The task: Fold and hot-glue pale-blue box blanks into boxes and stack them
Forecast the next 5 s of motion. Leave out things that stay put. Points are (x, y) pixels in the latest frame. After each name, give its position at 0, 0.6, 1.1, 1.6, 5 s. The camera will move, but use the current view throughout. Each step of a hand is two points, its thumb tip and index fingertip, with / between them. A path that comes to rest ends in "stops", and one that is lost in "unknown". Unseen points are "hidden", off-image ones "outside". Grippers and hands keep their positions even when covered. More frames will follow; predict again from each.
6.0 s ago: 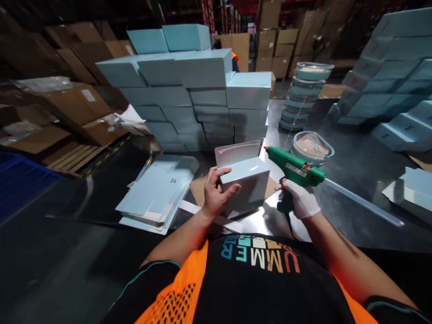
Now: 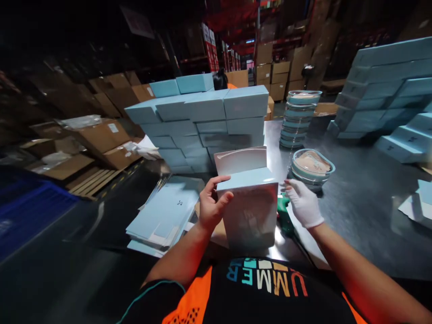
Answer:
pale-blue cardboard box: (248, 205) (247, 213) (279, 185) (309, 160) (249, 205)
round lidded glass container: (313, 166) (313, 166) (310, 166) (329, 180) hidden
left hand: (232, 191)/(228, 179) (235, 202)/(236, 192) unknown
right hand: (280, 187)/(284, 190) (269, 205)/(264, 195) (302, 167)/(307, 162) (323, 170)/(324, 176) unknown

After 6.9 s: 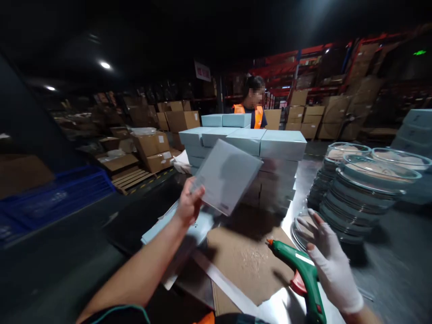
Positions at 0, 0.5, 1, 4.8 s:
pale-blue cardboard box: (226, 176) (211, 152) (196, 129) (196, 129)
pale-blue cardboard box: (165, 229) (165, 229) (188, 230) (275, 286)
right hand: (308, 238)/(310, 212) (297, 267)/(291, 256) (299, 270)/(292, 261) unknown

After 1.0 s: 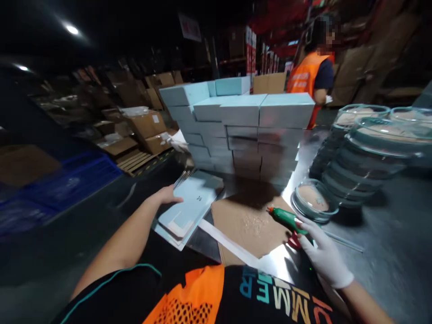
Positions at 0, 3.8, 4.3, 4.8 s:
green hot glue gun: (289, 221) hidden (310, 260) (310, 260)
pale-blue cardboard box: (190, 203) (265, 240) (275, 239) (274, 239)
left hand: (187, 199)/(180, 189) (245, 199)/(243, 188) (257, 216)/(250, 195) (262, 231)/(270, 211)

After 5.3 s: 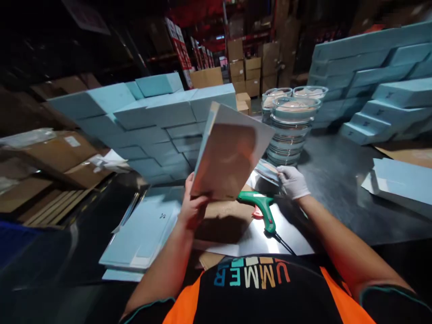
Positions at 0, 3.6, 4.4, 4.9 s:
pale-blue cardboard box: (231, 155) (228, 208) (229, 181) (109, 87)
left hand: (212, 191)/(197, 172) (213, 211)/(207, 196) (201, 196)/(199, 184) (53, 80)/(104, 101)

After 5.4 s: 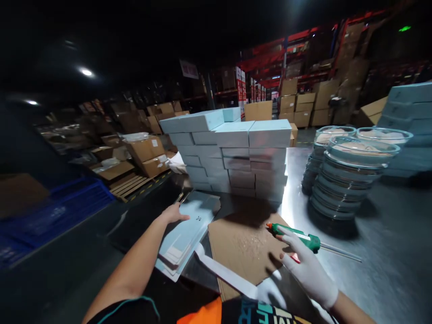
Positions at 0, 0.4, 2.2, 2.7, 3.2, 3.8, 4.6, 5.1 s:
green hot glue gun: (298, 238) (298, 238) (322, 226) (314, 235) (306, 244) (311, 243) stops
pale-blue cardboard box: (197, 215) (208, 204) (262, 236) (269, 234) (264, 235) (267, 248) (254, 198) (267, 229)
round lidded glass container: (361, 151) (361, 151) (361, 151) (361, 151) (361, 151) (361, 151) (374, 152) (298, 217)
right hand: (277, 249)/(273, 238) (266, 240)/(264, 220) (317, 244)/(331, 223) unknown

